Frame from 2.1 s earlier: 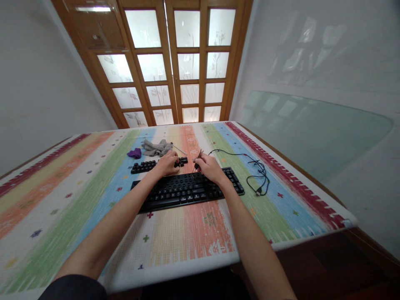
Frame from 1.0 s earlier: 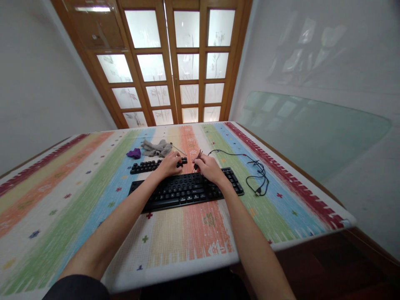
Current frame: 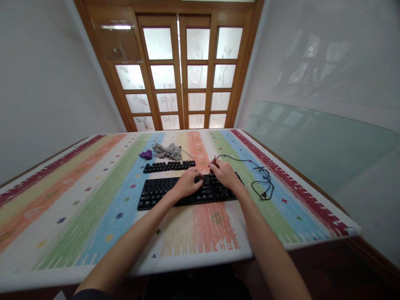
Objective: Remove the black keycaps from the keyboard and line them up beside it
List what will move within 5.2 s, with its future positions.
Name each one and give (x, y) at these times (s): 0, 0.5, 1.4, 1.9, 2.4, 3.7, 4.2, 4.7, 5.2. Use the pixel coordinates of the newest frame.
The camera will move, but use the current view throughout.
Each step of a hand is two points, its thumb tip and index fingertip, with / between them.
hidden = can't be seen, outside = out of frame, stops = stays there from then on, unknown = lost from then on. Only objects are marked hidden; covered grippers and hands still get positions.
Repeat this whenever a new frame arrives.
thin keycap prying tool: (214, 162) (210, 177) (210, 178) (209, 179) (208, 177) (210, 177) (204, 166) (201, 163) (200, 162)
black keycap: hidden hidden hidden hidden hidden (205, 179) (199, 169) (196, 168) (194, 167)
right hand: (211, 165)/(210, 169) (210, 181)/(211, 183) (211, 184)/(210, 186) (211, 183)/(210, 185) (210, 183)/(210, 184) (209, 184)/(211, 183) (201, 170)/(204, 172) (197, 169)/(201, 171) (196, 168)/(200, 169)

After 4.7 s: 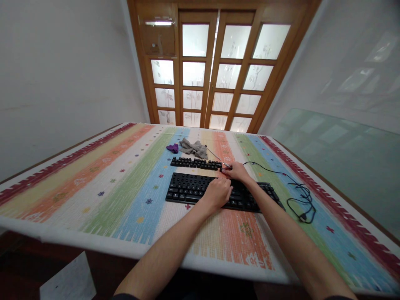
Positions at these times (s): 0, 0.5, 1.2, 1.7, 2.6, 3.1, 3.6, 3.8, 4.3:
thin keycap prying tool: (227, 166) (227, 165) (227, 165) (227, 164) (230, 166) (223, 166) (189, 172) (187, 171) (177, 177)
left hand: (232, 188)/(229, 188) (233, 189)/(229, 188) (233, 189)/(229, 189) (232, 189)/(229, 189) (228, 186)/(228, 187) (194, 171)/(191, 175) (172, 176)/(170, 182) (173, 184)/(174, 185) (173, 188)/(172, 187)
right hand: (222, 170)/(226, 174) (222, 170)/(225, 172) (222, 171)/(224, 170) (222, 171)/(224, 168) (223, 168)/(222, 169) (217, 168)/(218, 169) (182, 175)/(183, 180) (180, 173)/(181, 178) (175, 180)/(178, 183)

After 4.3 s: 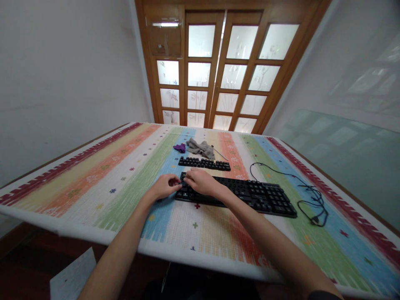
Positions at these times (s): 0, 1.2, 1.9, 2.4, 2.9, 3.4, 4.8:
thin keycap prying tool: (186, 176) (183, 178) (188, 173) (197, 171) (202, 169) (204, 167) (197, 172)
left hand: (182, 186)/(181, 185) (181, 185)/(182, 186) (179, 173)/(178, 170) (177, 169)/(177, 167) (179, 169)/(177, 168) (179, 168)/(178, 167) (186, 172)/(177, 181)
right hand: (184, 179)/(187, 182) (184, 188)/(183, 185) (184, 178)/(188, 174) (198, 173)/(197, 180) (202, 169)/(201, 177) (204, 164)/(201, 169) (196, 175)/(195, 175)

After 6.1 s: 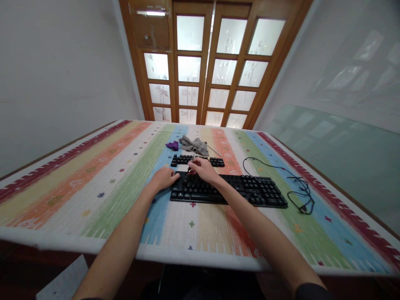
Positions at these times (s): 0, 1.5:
thin keycap prying tool: (189, 169) (214, 173)
left hand: (178, 174)/(172, 182) (195, 183)/(194, 177)
right hand: (187, 164)/(190, 167) (211, 174)/(209, 173)

